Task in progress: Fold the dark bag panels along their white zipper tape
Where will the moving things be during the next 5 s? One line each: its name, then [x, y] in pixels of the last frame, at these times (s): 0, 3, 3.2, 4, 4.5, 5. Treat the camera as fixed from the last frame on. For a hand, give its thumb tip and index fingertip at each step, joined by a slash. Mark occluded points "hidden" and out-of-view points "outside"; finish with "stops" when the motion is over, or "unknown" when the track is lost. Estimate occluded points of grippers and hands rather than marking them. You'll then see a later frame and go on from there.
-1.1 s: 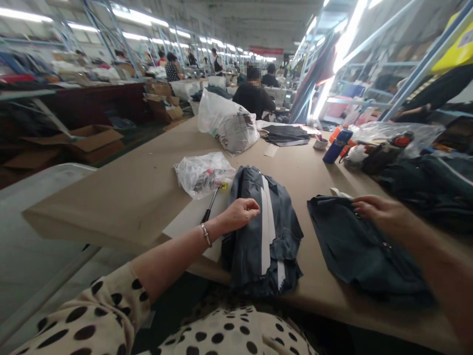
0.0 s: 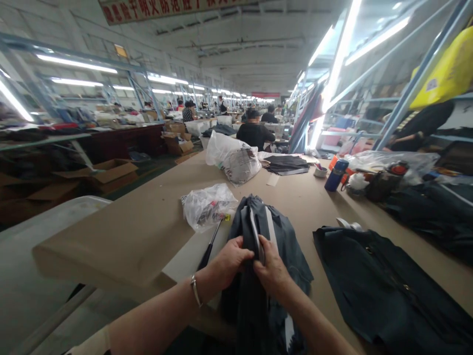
dark bag panel with white zipper tape: [253, 266] [284, 290] [306, 247] [385, 291] stops
dark bag panel with white zipper tape: hidden [250, 218] [250, 218] [250, 218] [260, 260] [251, 260]
right hand: [256, 264]/[258, 236] [337, 249]/[331, 257] [347, 223]/[341, 233] [366, 243]/[361, 237] [273, 238]/[274, 243] [266, 245]/[261, 244]

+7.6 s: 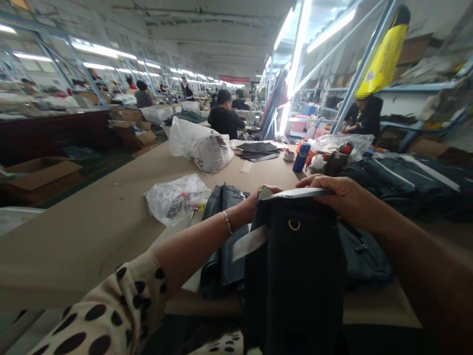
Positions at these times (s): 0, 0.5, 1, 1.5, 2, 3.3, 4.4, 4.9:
dark bag panel with white zipper tape: [294, 266] [307, 217] [354, 213] [352, 234] [352, 234] [352, 234] [352, 234] hidden
dark bag panel with white zipper tape: [225, 242] [225, 242] [225, 242] [240, 233] [241, 237] hidden [253, 261] [313, 250]
right hand: [313, 191]/[308, 196] [322, 190]/[313, 195] [398, 195]/[392, 193] [293, 232]/[289, 227] [256, 223]/[257, 221] unknown

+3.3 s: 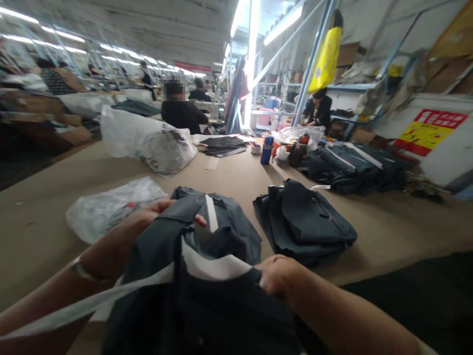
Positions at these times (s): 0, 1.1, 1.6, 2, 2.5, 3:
dark bag panel with white zipper tape: hidden [215, 273] [279, 243] [310, 228] stops
dark bag panel with white zipper tape: [222, 219] [222, 219] [222, 219] [215, 239] [202, 247] [196, 227]

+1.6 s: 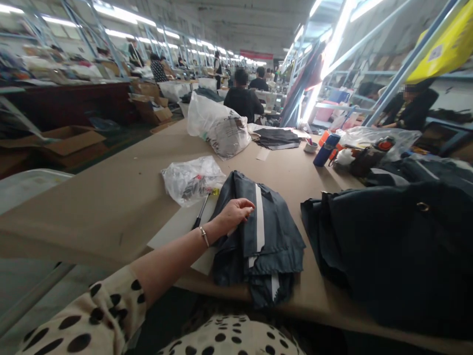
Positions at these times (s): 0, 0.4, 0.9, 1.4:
dark bag panel with white zipper tape: [334, 256] [380, 254] stops
dark bag panel with white zipper tape: [260, 227] [253, 225] [242, 228] [243, 207]
left hand: [253, 210]/[255, 209] [254, 215]/[255, 217] [258, 202]/[254, 201] [238, 208]/[250, 197]

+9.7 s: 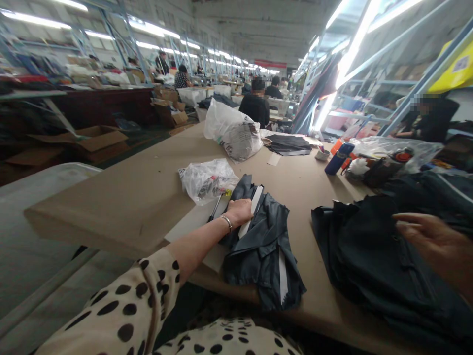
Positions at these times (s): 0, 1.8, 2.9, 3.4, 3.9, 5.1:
dark bag panel with white zipper tape: [255, 227] [312, 247] [324, 280] [381, 273] [412, 269] [412, 269]
dark bag panel with white zipper tape: hidden hidden hidden [266, 267] [273, 255] [275, 257]
left hand: [252, 215]/[249, 208] [296, 343]/[307, 330] unknown
right hand: [397, 230]/[396, 220] [321, 225]/[312, 223] [314, 210]/[312, 207] unknown

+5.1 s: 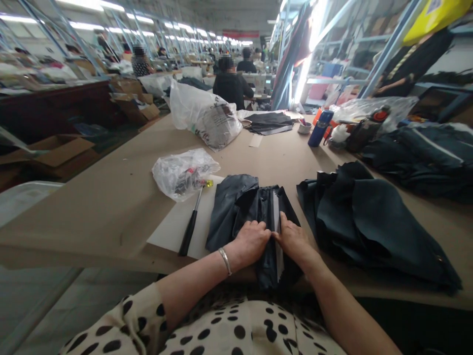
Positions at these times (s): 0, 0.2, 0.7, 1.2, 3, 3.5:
dark bag panel with white zipper tape: [270, 237] [270, 237] [283, 202] [278, 225] [324, 251] [294, 209]
left hand: [266, 240]/[264, 241] [267, 234]/[266, 232] [263, 187]/[263, 193] [289, 225]/[285, 223] [266, 172]/[263, 176] unknown
right hand: [275, 232]/[282, 214] [278, 226]/[277, 220] [285, 175]/[278, 173] [283, 201]/[283, 197] [326, 192]/[321, 190] [331, 169]/[330, 173]

